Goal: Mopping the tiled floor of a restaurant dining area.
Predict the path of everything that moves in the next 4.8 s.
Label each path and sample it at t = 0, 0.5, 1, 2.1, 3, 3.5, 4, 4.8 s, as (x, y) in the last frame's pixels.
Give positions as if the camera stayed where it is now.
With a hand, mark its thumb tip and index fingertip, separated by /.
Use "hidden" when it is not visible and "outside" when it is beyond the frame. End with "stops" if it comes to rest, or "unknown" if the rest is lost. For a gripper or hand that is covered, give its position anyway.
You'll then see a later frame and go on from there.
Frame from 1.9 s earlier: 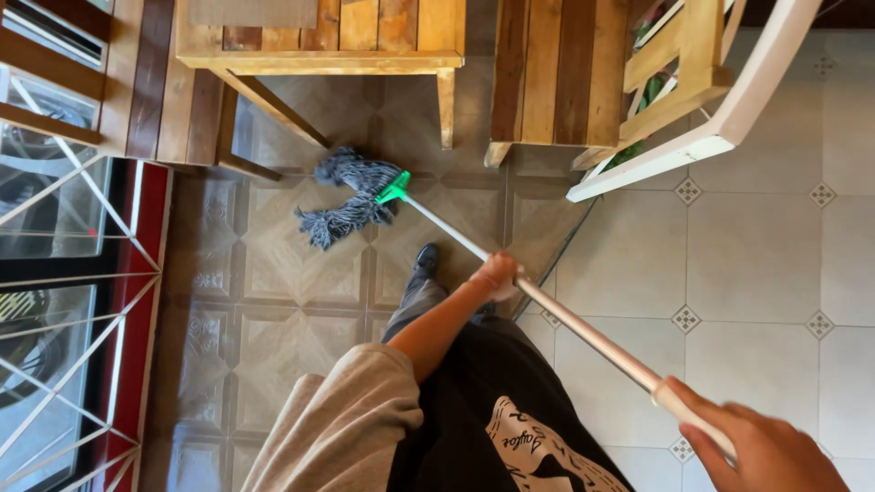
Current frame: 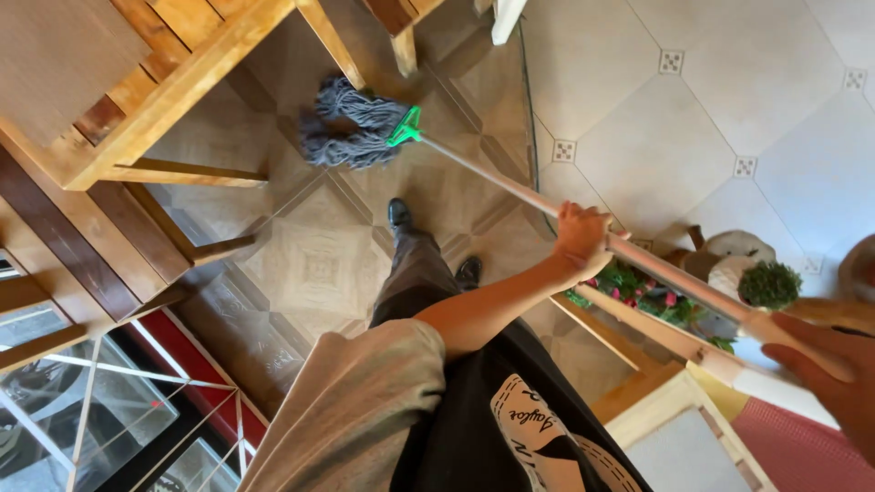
string mop with white handle and green clamp: (544, 205) (484, 196) (350, 256) (244, 328) (256, 339) (454, 171) (447, 137) (324, 180)
left hand: (622, 236)/(606, 232) (538, 217)/(528, 218) (412, 247)/(408, 245) (339, 280)/(333, 275) (347, 292)/(347, 286) (505, 176)/(516, 162) (510, 130)/(514, 125) (343, 207)/(344, 213)

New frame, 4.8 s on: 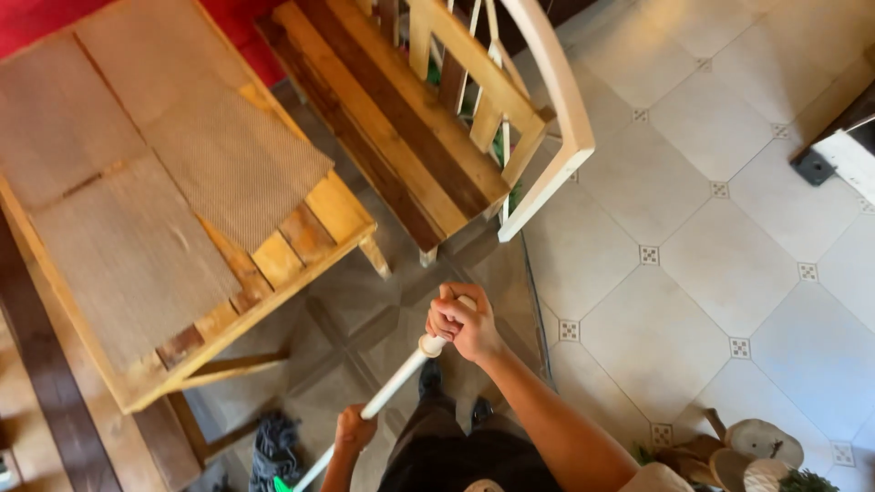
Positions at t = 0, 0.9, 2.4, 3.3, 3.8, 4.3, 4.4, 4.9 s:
string mop with white handle and green clamp: (372, 407) (618, 339) (712, 252) (567, 333) (660, 374) (672, 372) (640, 372) (452, 411)
left hand: (372, 410)/(371, 415) (628, 342)/(621, 350) (699, 294)/(694, 303) (560, 344)/(554, 346) (649, 390)/(645, 391) (677, 375)/(670, 377) (652, 364)/(647, 365) (484, 374)/(483, 376)
right hand: (440, 301)/(462, 316) outside outside (845, 341)/(852, 353) outside outside outside (722, 356)/(729, 373)

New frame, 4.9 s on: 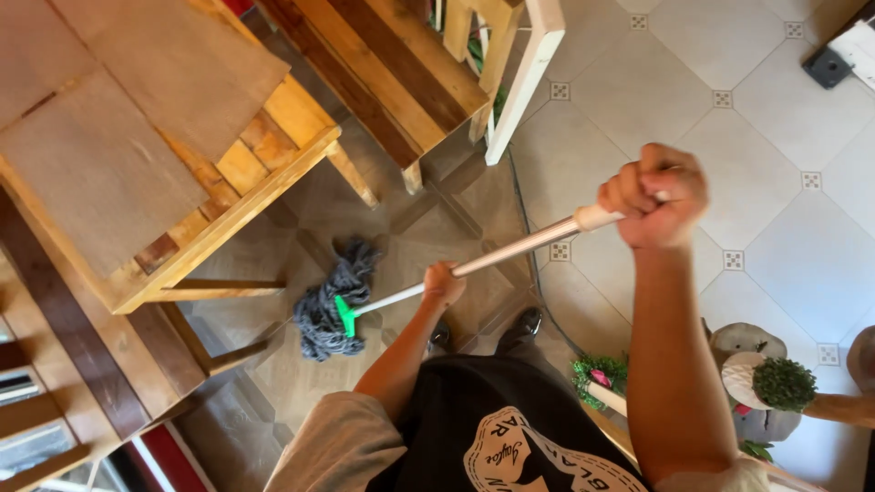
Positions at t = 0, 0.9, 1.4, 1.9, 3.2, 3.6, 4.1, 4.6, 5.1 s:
string mop with white handle and green clamp: (418, 288) (445, 274) (631, 228) (687, 196) outside outside outside outside outside
left hand: (462, 271)/(462, 274) (495, 265)/(496, 269) (650, 254)/(646, 261) (678, 227)/(666, 234) outside outside outside outside outside
right hand: (656, 173)/(664, 193) (742, 189)/(746, 225) outside outside outside outside outside outside outside

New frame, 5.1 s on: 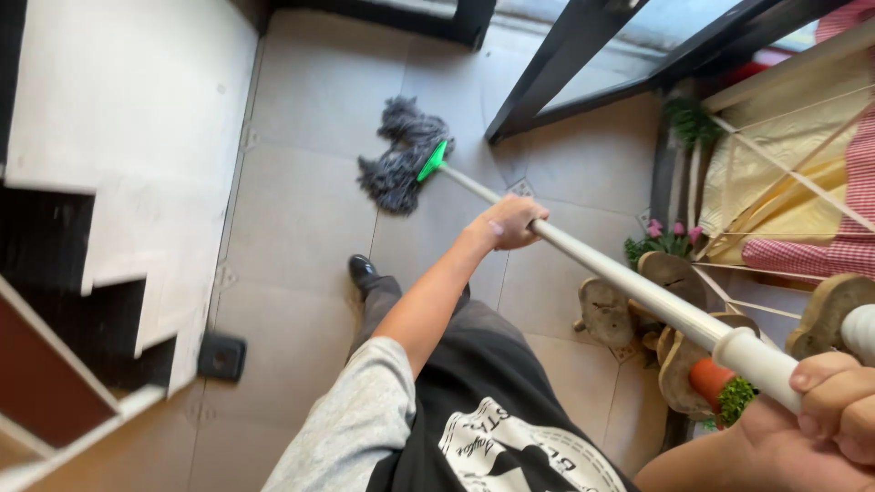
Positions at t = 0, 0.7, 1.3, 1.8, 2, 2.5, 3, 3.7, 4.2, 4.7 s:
string mop with white handle and green clamp: (492, 198) (375, 62) outside outside outside outside outside (454, 147) (366, 90) (311, 76)
left hand: (543, 233)/(531, 229) (444, 146)/(441, 145) (459, 80)/(457, 77) (513, 48)/(506, 44) (478, 15)/(470, 10) (376, 22)/(367, 13) (382, 58)/(376, 49) (482, 222)/(479, 213) (415, 172)/(413, 162) (351, 128)/(348, 118)
right hand: outside/(831, 450) (617, 154)/(590, 188) outside/(660, 36) outside outside outside outside (610, 336)/(575, 350) (513, 178)/(486, 203) (372, 123)/(358, 139)

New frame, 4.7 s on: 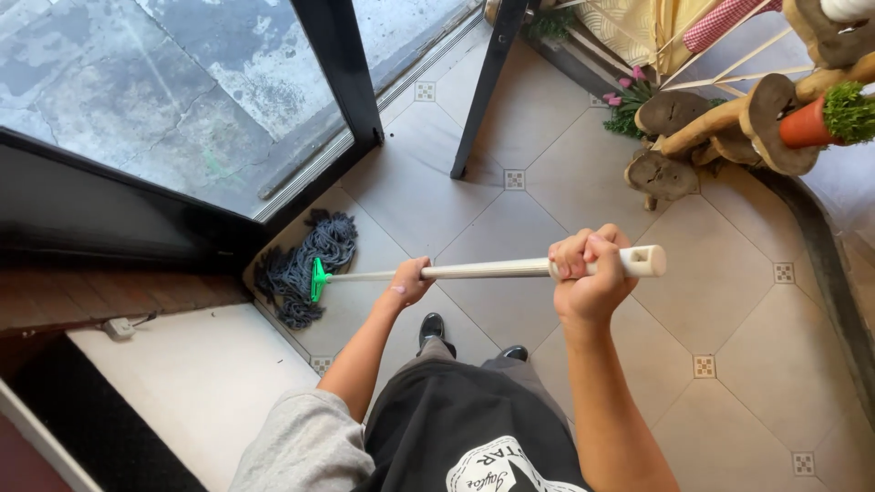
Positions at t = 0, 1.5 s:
string mop with white handle and green clamp: (427, 273) (556, 290)
left hand: (437, 275)/(428, 272) (608, 308)/(598, 301)
right hand: (597, 242)/(602, 259) outside

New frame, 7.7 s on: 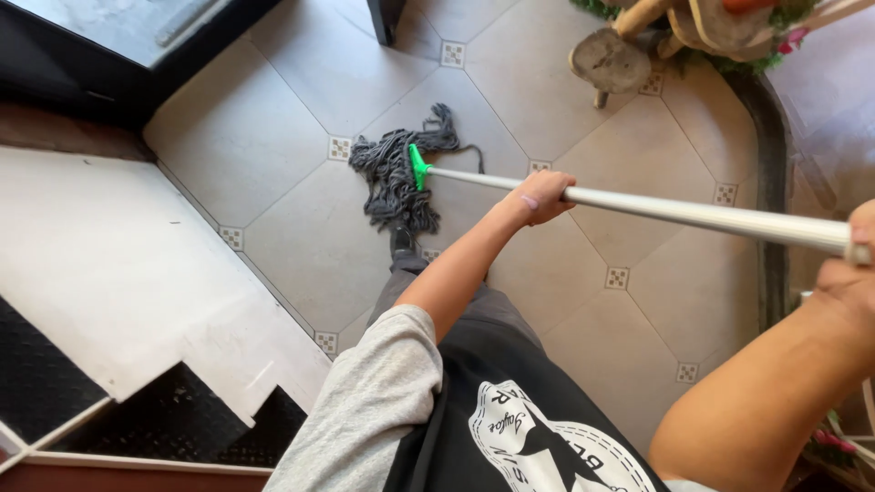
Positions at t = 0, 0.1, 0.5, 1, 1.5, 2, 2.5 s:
string mop with white handle and green clamp: (517, 184) (476, 182) (312, 164) (348, 151) (440, 132) (412, 124) (336, 6)
left hand: (571, 203)/(565, 203) (532, 197)/(526, 194) (374, 175)/(366, 175) (404, 188)/(399, 183) (467, 188)/(476, 178) (444, 183)/(448, 172) (391, 95)/(392, 86)

